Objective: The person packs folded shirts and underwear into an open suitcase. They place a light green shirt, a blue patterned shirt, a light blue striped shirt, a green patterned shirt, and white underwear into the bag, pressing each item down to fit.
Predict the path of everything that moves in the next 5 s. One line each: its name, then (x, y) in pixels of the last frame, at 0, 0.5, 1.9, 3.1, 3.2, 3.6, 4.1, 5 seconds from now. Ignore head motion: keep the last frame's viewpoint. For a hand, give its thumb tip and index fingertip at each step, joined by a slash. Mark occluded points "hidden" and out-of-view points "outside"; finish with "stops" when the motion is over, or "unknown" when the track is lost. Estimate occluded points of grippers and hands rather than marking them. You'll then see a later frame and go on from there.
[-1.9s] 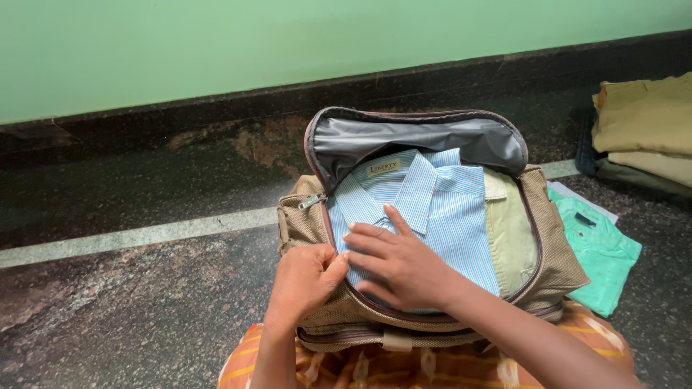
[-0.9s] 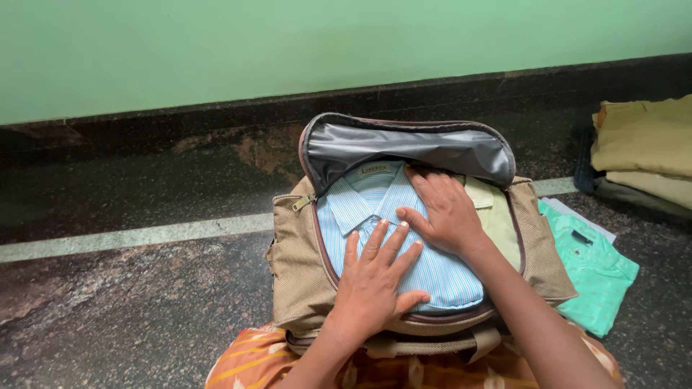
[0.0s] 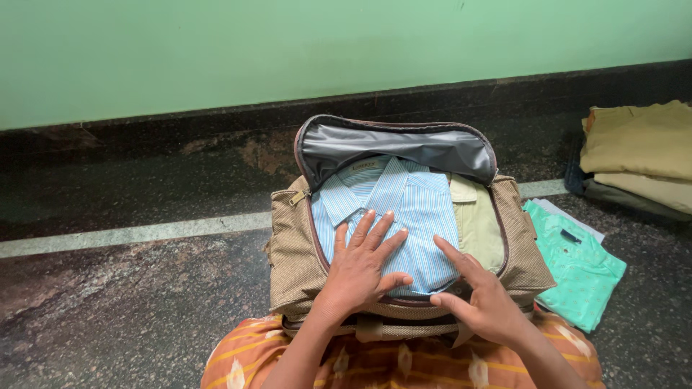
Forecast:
left hand: (413, 284)/(403, 232) (410, 291)/(404, 232) (408, 303)/(406, 227) (427, 226)/(405, 176) (427, 222)/(405, 175) (419, 214)/(404, 175) (412, 212)/(402, 177) (412, 209)/(400, 174)
right hand: (436, 297)/(440, 235) (445, 292)/(441, 249) (442, 296)/(398, 201) (428, 309)/(411, 216) (428, 309)/(412, 216) (420, 215)/(417, 184) (409, 190)/(413, 187) (414, 185)/(416, 181)

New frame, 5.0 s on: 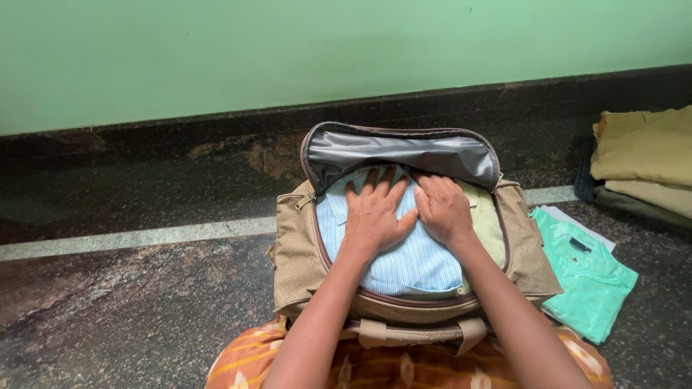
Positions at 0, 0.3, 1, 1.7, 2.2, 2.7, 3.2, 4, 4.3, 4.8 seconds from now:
mint green patterned shirt: (586, 277) (586, 277) (586, 277) (586, 277) (586, 277) (586, 277) (586, 277) (586, 277) (588, 261) (586, 259)
left hand: (415, 214)/(403, 178) (416, 213)/(405, 177) (415, 212)/(403, 179) (415, 210)/(404, 176) (411, 206)/(401, 176) (410, 203)/(398, 177) (423, 238)/(410, 193) (401, 222)/(401, 190) stops
right hand: (417, 190)/(419, 186) (416, 191)/(420, 190) (417, 190)/(418, 186) (424, 187)/(421, 178) (446, 206)/(441, 188) (437, 275)/(438, 228) (518, 264)/(521, 234) (541, 302)/(555, 275) (538, 302)/(549, 274) (541, 296)/(545, 271)

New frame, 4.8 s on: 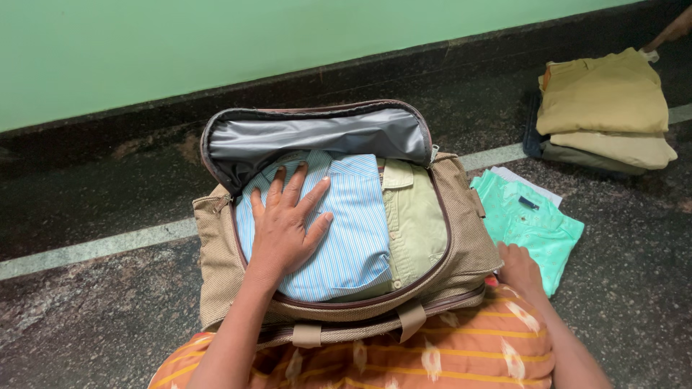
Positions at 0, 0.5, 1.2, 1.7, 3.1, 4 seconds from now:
mint green patterned shirt: (528, 231) (530, 229) (585, 198) (236, 294) (279, 273) (314, 249)
left hand: (330, 216)/(327, 184) (330, 217)/(328, 184) (333, 223)/(328, 189) (309, 215)/(312, 197) (363, 313)/(364, 238) (402, 313)/(390, 251)
right hand: (496, 267)/(498, 242) (513, 254)/(514, 233) (637, 193)/(609, 173) (367, 279)/(342, 263) (408, 298)/(408, 262) (440, 293)/(434, 286)

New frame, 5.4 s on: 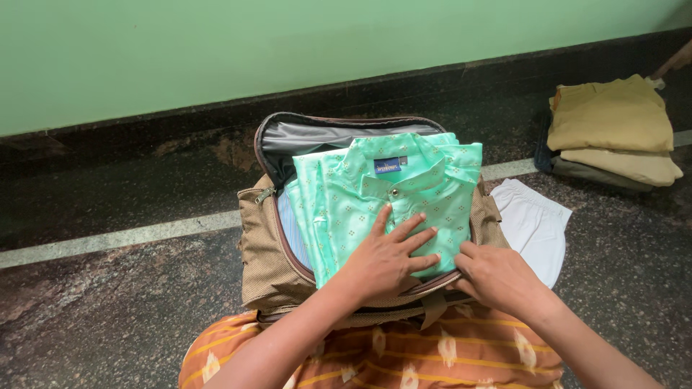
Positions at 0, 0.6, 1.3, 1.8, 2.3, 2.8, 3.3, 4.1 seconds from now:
mint green patterned shirt: (387, 211) (389, 215) (381, 213) (384, 213) (380, 212) (382, 212) (379, 215) (373, 216)
left hand: (415, 283)/(438, 259) (337, 309)/(333, 295) (338, 307)/(320, 288) (332, 304)/(332, 290) (341, 302)/(335, 278) (341, 302)/(327, 284) (400, 233)/(388, 180) (406, 217)/(392, 171)
right hand: (455, 284)/(461, 266) (385, 286)/(368, 219) (357, 288)/(348, 210) (357, 293)/(346, 208) (358, 289)/(342, 211) (383, 257)/(373, 210) (402, 248)/(401, 207) (402, 193)/(410, 169)

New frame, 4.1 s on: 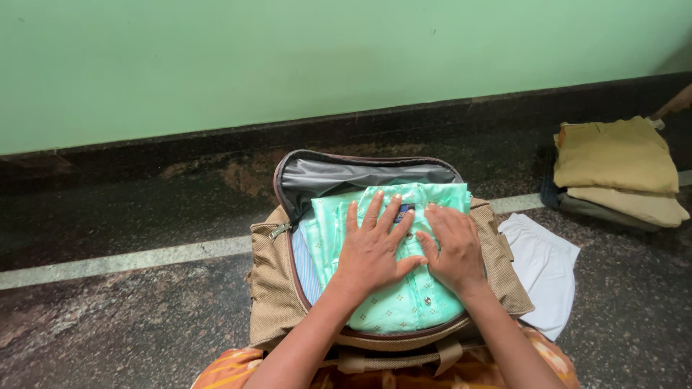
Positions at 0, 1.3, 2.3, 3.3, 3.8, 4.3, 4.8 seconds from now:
left hand: (424, 261)/(409, 212) (435, 252)/(423, 208) (417, 241)/(406, 202) (421, 240)/(404, 176) (383, 258)/(359, 216) (371, 249)/(345, 208) (366, 237)/(345, 203)
right hand: (419, 235)/(427, 210) (466, 167)/(462, 170) (418, 221)/(423, 206) (408, 214)/(421, 212) (414, 208)/(426, 216) (385, 233)/(394, 203) (386, 233)/(399, 203)

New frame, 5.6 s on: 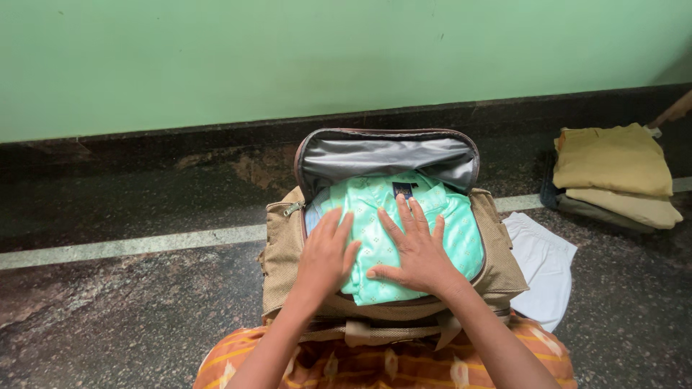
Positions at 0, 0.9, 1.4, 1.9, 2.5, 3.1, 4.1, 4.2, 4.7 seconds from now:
left hand: (358, 242)/(348, 213) (349, 310)/(338, 298) (350, 302)/(342, 287) (360, 311)/(348, 286) (369, 274)/(346, 263) (408, 246)/(385, 195) (407, 240)/(385, 195) stops
right hand: (368, 276)/(381, 211) (375, 302)/(379, 208) (374, 302)/(376, 210) (373, 301)/(377, 212) (379, 290)/(385, 233) (422, 245)/(444, 202) (415, 212)/(447, 209) (420, 212)/(448, 209) (545, 240)/(550, 230)

